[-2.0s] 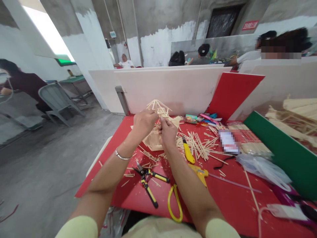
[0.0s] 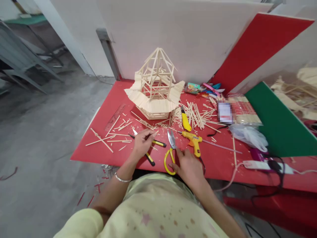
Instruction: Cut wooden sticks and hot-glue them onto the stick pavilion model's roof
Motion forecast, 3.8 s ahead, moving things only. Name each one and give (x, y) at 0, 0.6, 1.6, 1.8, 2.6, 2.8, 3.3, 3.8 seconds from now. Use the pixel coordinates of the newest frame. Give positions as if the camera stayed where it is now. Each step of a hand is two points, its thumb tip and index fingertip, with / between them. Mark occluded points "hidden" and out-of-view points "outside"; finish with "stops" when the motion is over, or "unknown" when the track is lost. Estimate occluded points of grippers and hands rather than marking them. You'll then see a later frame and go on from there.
black and yellow wire cutters: (147, 146) (140, 140) (150, 139) (151, 140) (153, 142) stops
short wooden stick: (151, 134) (129, 133) (135, 133) (136, 133) (142, 138) (144, 140) (143, 140) (141, 135)
left hand: (156, 134)/(156, 137) (131, 132)/(134, 135) (139, 132)/(139, 138) (140, 133)/(142, 137) (142, 139)/(144, 143) (143, 143)/(144, 146) (141, 134)/(143, 138) (140, 134)/(140, 138)
right hand: (172, 158)/(176, 148) (148, 149)/(151, 139) (160, 152)/(157, 136) (157, 150)/(157, 137) (164, 153)/(158, 137) (165, 154)/(159, 139) (165, 155)/(156, 145) (157, 152)/(153, 148)

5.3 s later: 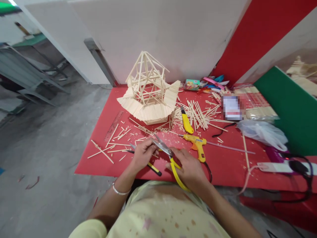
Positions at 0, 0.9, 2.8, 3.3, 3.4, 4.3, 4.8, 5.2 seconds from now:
yellow hot glue gun: (197, 143) (197, 143) (206, 74) (159, 70) (156, 71) (153, 75) stops
short wooden stick: (155, 145) (151, 144) (129, 104) (145, 100) (144, 100) (145, 91) stops
left hand: (158, 145)/(160, 147) (151, 139)/(152, 140) (130, 104)/(133, 107) (146, 98)/(148, 99) (146, 95)/(148, 97) (149, 88)/(150, 93) stops
right hand: (167, 162)/(170, 149) (174, 160)/(176, 153) (194, 88)/(203, 88) (157, 78)/(167, 70) (155, 79)/(165, 71) (152, 82)/(162, 73) (149, 82)/(160, 73) (148, 85)/(159, 74)

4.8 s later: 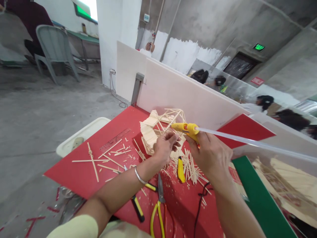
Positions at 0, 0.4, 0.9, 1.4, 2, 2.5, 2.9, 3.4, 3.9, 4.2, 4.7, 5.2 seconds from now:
yellow hot glue gun: (187, 129) (187, 130) (188, 128) (187, 128) (187, 128) (189, 128) (200, 128) (203, 132) stops
right hand: (189, 136)/(196, 133) (188, 137)/(195, 133) (189, 135)/(196, 131) (189, 135)/(195, 131) (189, 136)/(196, 132) (190, 135)/(196, 131) (201, 137)/(208, 133) (205, 141)/(212, 139) stops

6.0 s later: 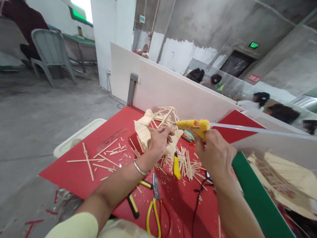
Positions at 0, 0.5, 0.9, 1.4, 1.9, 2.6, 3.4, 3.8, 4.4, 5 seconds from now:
yellow hot glue gun: (196, 126) (184, 120) (181, 119) (181, 119) (180, 119) (195, 123) (192, 125) (193, 126) stops
right hand: (195, 134)/(203, 134) (185, 127)/(191, 125) (184, 127)/(188, 126) (184, 126)/(189, 126) (185, 126)/(189, 127) (197, 131)/(204, 131) (197, 132)/(202, 127) (198, 133)/(203, 127) stops

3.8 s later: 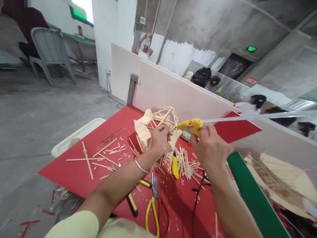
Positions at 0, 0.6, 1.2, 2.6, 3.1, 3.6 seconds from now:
yellow hot glue gun: (192, 126) (194, 125) (194, 125) (192, 124) (185, 130) (195, 139)
left hand: (171, 124)/(171, 130) (171, 123)/(171, 130) (171, 123)/(171, 130) (171, 127)/(171, 130) (171, 133)/(171, 135) (163, 132)/(162, 139)
right hand: (196, 133)/(201, 127) (196, 132)/(203, 128) (196, 132)/(203, 128) (192, 130)/(200, 128) (185, 136)/(191, 136) (195, 148)/(201, 145)

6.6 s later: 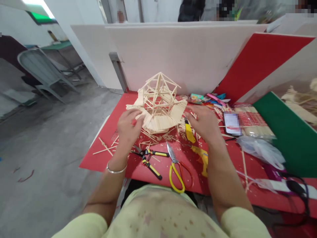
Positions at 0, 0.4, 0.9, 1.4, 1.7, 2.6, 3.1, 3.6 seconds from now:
short wooden stick: hidden hidden hidden hidden hidden (169, 137) (159, 137) (158, 111)
left hand: (143, 116)/(142, 114) (151, 141)/(151, 145) (155, 142)/(155, 144) (164, 140)/(164, 139) (163, 137)/(162, 137) (168, 141)/(172, 140) (160, 139)/(163, 140) (152, 114)/(154, 113)
right hand: (187, 119)/(186, 114) (174, 136)/(173, 134) (171, 130)/(175, 126) (173, 132)/(172, 128) (173, 131)/(170, 127) (174, 142)/(172, 144) (170, 150)/(167, 149) (167, 111)/(165, 112)

